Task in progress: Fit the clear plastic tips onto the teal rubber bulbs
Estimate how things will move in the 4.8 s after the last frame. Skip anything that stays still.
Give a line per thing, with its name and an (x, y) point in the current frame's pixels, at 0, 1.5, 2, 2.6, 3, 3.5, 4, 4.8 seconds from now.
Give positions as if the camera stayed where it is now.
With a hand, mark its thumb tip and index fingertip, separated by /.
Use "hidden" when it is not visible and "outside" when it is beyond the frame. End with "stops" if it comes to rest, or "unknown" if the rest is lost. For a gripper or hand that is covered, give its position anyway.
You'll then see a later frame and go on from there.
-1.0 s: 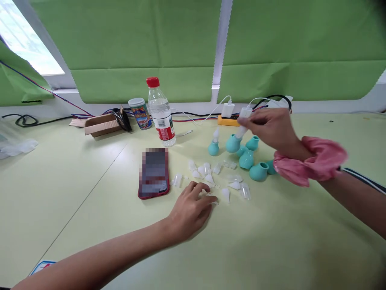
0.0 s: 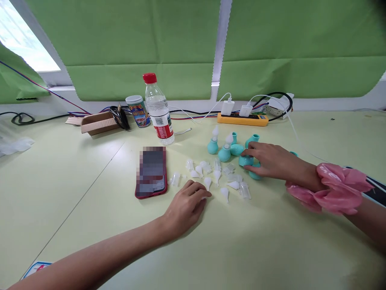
clear plastic tube connector: (245, 190) (228, 188) (218, 195) (215, 194) (216, 193) (215, 191) (213, 186) (212, 186)
left hand: (204, 199)/(213, 198) (205, 192)/(208, 192) (209, 197)/(210, 198) (210, 199)/(211, 198) (208, 196)/(216, 195) (205, 194)/(214, 190) (203, 186)/(204, 183) (208, 207)/(213, 209)
right hand: (245, 165)/(243, 159) (233, 191)/(223, 184) (220, 202)/(214, 189) (214, 203)/(217, 190) (214, 200)/(216, 183) (216, 199)/(217, 182) (214, 193)/(215, 184) (216, 193)/(212, 185)

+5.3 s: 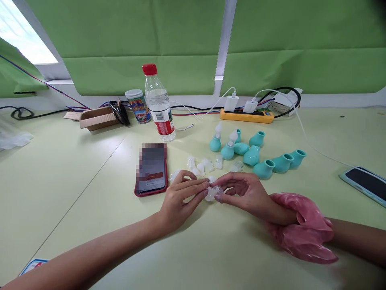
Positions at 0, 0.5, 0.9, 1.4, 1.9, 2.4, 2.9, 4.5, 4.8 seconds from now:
teal rubber bulb: (264, 170) (264, 170) (264, 170) (264, 170) (264, 170) (264, 170) (264, 170) (262, 175) (210, 203)
clear plastic tube connector: (213, 192) (215, 193) (216, 191) (211, 196) (209, 200) (209, 201) (209, 199) (209, 196) (215, 204)
left hand: (206, 192)/(214, 188) (208, 196)/(214, 195) (209, 200)/(217, 198) (215, 206)/(212, 191) (219, 213)/(218, 202) (220, 215)/(219, 198) (217, 208)/(219, 198) (214, 207)/(215, 192) (220, 219)/(223, 198)
right hand: (216, 199)/(214, 189) (216, 201)/(214, 189) (218, 200)/(217, 188) (222, 205)/(220, 201) (220, 208)/(220, 207) (220, 207)/(220, 207) (220, 207)/(218, 204) (261, 173)/(266, 170) (225, 210)/(225, 203)

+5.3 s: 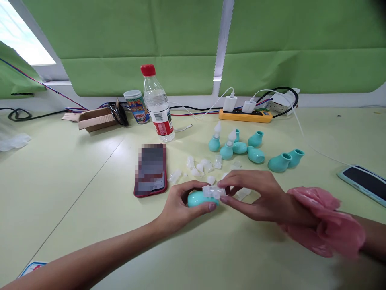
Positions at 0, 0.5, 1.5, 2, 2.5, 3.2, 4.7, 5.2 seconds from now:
teal rubber bulb: (199, 200) (196, 197) (194, 197) (196, 203) (197, 206) (194, 201) (200, 210) (278, 134)
clear plastic tube connector: (213, 193) (221, 190) (217, 196) (218, 197) (218, 201) (214, 192) (219, 199) (287, 124)
translucent cone tip: (234, 181) (234, 181) (234, 181) (234, 181) (234, 181) (231, 183) (230, 193) (293, 119)
left hand: (216, 206)/(212, 190) (203, 189)/(210, 187) (216, 208)/(210, 194) (215, 210)/(210, 195) (214, 212)/(212, 199) (210, 202)/(209, 192) (210, 218)/(211, 185) (202, 203)/(206, 172)
right hand: (222, 200)/(216, 191) (230, 194)/(223, 186) (225, 201)/(219, 196) (220, 207)/(211, 200) (239, 171)/(231, 167) (234, 186)/(226, 185) (236, 197)/(248, 193) (293, 107)/(300, 110)

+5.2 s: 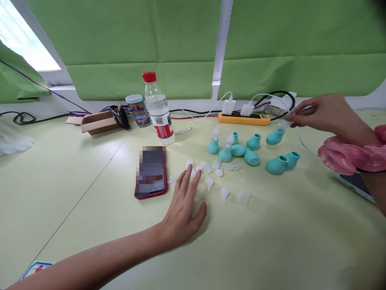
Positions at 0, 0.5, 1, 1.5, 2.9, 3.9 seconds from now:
teal rubber bulb: (274, 137) (269, 143) stops
translucent cone tip: (288, 122) (281, 126) stops
clear plastic tube connector: (174, 178) (174, 178) (174, 178) hidden (210, 197) (209, 196)
left hand: (201, 204)/(205, 174) (196, 200)/(205, 174) (194, 190)/(206, 179) (181, 179)/(181, 183) (206, 206)/(211, 206) (207, 206)/(212, 203)
right hand: (288, 111)/(295, 114) (276, 119)/(282, 112) (224, 184)/(214, 181) (222, 187)/(216, 189) (220, 198)/(217, 199) (219, 198)/(215, 200)

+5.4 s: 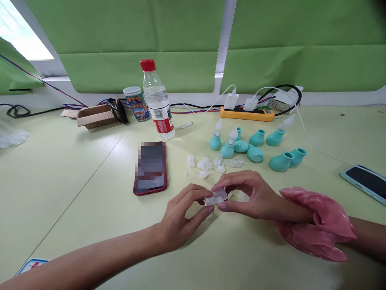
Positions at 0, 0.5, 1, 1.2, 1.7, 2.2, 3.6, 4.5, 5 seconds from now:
left hand: (209, 210)/(214, 198) (209, 210)/(215, 199) (207, 206)/(214, 197) (206, 204)/(210, 193) (205, 200)/(208, 194) (210, 209)/(212, 195) (213, 211)/(212, 200) (211, 207)/(216, 194) (211, 206)/(214, 194)
right hand: (221, 208)/(211, 194) (220, 209)/(213, 195) (220, 209)/(211, 191) (219, 208)/(208, 190) (217, 204)/(212, 185) (219, 209)/(213, 192) (217, 209)/(209, 195) (250, 150)/(253, 147) (251, 154)/(253, 149)

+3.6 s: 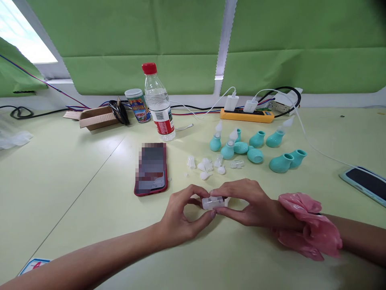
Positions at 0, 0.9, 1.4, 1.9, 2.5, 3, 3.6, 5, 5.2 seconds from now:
clear plastic tube connector: (213, 202) (212, 200) (211, 199) (211, 198) (207, 193) (204, 194) stops
teal rubber bulb: (255, 155) (255, 153) (254, 153) (260, 177) (229, 192) (228, 187) (228, 189) stops
left hand: (213, 211)/(212, 201) (211, 207)/(216, 195) (211, 206)/(214, 195) (210, 205)/(213, 194) (206, 203)/(211, 186) (206, 204)/(199, 198) (206, 202)/(199, 193) (206, 201)/(207, 195) (207, 202)/(209, 197)
right hand: (217, 209)/(209, 196) (250, 151)/(253, 148) (251, 156)/(252, 150) (259, 180)/(252, 174) (239, 202)/(226, 196) (239, 195)/(227, 191) (238, 196)/(227, 195) (239, 199)/(229, 196) (238, 201)/(226, 192)

